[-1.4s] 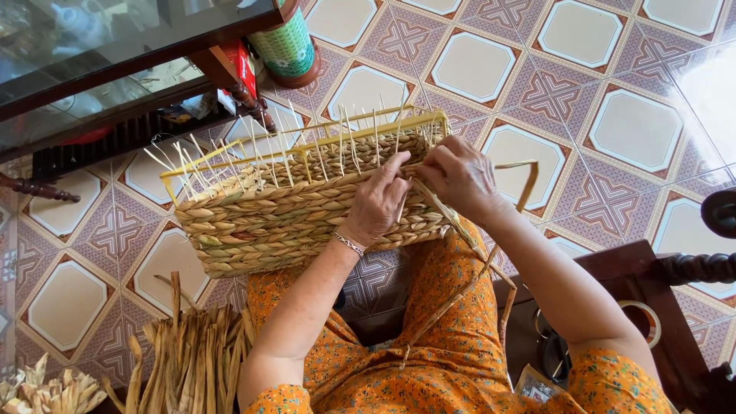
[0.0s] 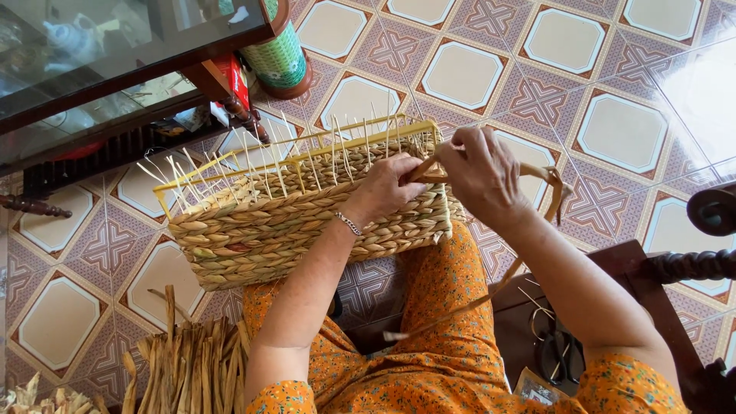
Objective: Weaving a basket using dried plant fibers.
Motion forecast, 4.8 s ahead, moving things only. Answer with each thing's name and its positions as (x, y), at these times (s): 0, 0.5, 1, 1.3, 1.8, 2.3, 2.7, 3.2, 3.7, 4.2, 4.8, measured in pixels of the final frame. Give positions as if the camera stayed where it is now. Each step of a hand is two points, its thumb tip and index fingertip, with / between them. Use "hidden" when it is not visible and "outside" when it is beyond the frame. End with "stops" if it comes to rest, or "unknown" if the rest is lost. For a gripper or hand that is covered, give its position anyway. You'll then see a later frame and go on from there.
long dried fiber strand: (506, 276) (515, 230) (512, 262) (516, 248) (517, 239) (552, 118) (452, 59) (420, 101) (419, 135) (407, 116) (320, 93)
dried fiber strand: (550, 176) (461, 156) (530, 170) (508, 172) (600, 193) (523, 173) (541, 187) (468, 184) (459, 203) (455, 197) (453, 209)
left hand: (425, 190)/(423, 180) (430, 167)/(425, 163) (417, 168)/(413, 175) (414, 157)/(410, 154) (410, 157)/(410, 135) (430, 176)/(429, 163) (426, 157)/(413, 147) (425, 159)/(424, 164) (425, 156)/(425, 161) (429, 161)/(426, 175) (425, 160)/(423, 173)
right hand: (443, 147)/(449, 152) (459, 150)/(469, 144) (431, 168)/(454, 162) (517, 188)/(522, 178) (506, 185)/(514, 159) (554, 107)/(566, 95) (451, 155)/(449, 152) (433, 141)/(430, 140) (457, 148)/(457, 150) (461, 140)/(452, 153) (432, 145)/(438, 139)

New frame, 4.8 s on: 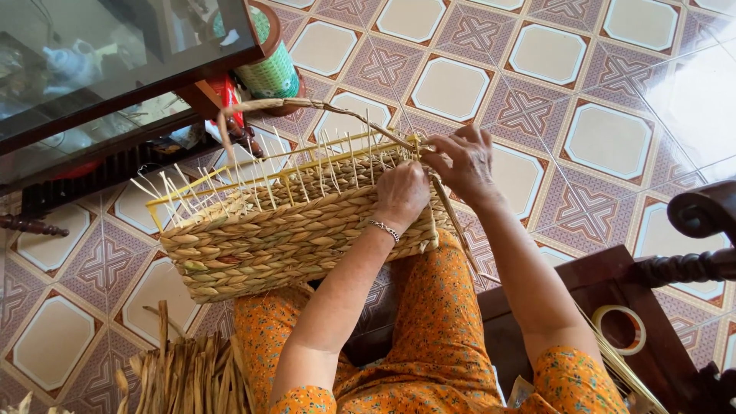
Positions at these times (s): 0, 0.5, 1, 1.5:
long dried fiber strand: (316, 106) (471, 175) (464, 186) (367, 239)
dried fiber strand: (451, 216) (456, 213) (449, 225) (371, 279)
left hand: (421, 169)/(419, 181) (429, 165)/(421, 185) (398, 179)/(391, 200) (297, 235)/(290, 252)
right hand: (427, 153)/(433, 148) (511, 176)/(509, 170) (527, 177)/(511, 178) (419, 158)/(408, 165)

